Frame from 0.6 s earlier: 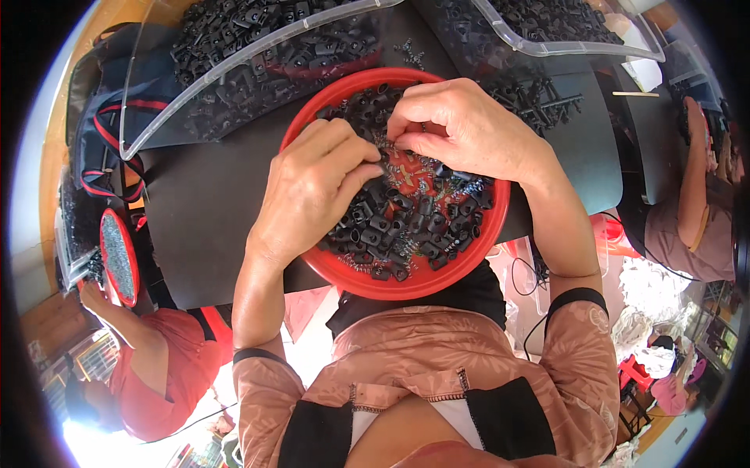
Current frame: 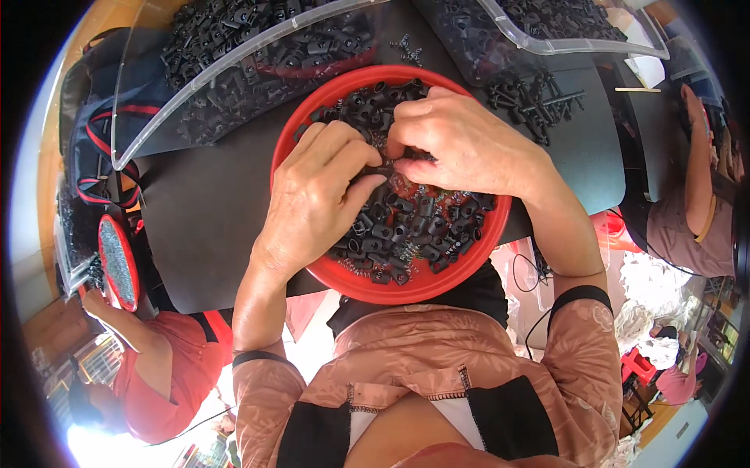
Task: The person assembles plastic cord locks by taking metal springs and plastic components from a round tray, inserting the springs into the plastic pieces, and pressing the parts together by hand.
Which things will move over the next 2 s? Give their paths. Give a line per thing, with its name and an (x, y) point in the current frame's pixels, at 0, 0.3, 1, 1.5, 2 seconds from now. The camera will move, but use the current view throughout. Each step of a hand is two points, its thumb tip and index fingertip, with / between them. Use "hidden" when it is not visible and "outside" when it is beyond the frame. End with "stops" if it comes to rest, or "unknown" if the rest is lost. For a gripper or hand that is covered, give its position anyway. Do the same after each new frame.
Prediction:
small black plastic cord lock piece: (377, 171) (375, 148) hidden hidden (370, 146)
left hand: (370, 174)/(372, 161) (365, 160)/(360, 150) (349, 142)/(345, 135) (353, 141)/(347, 137) (365, 154)/(356, 138)
right hand: (405, 165)/(410, 153) (402, 153)/(410, 136) (394, 125)/(393, 109) (403, 164)/(400, 154) (392, 156)/(401, 143)

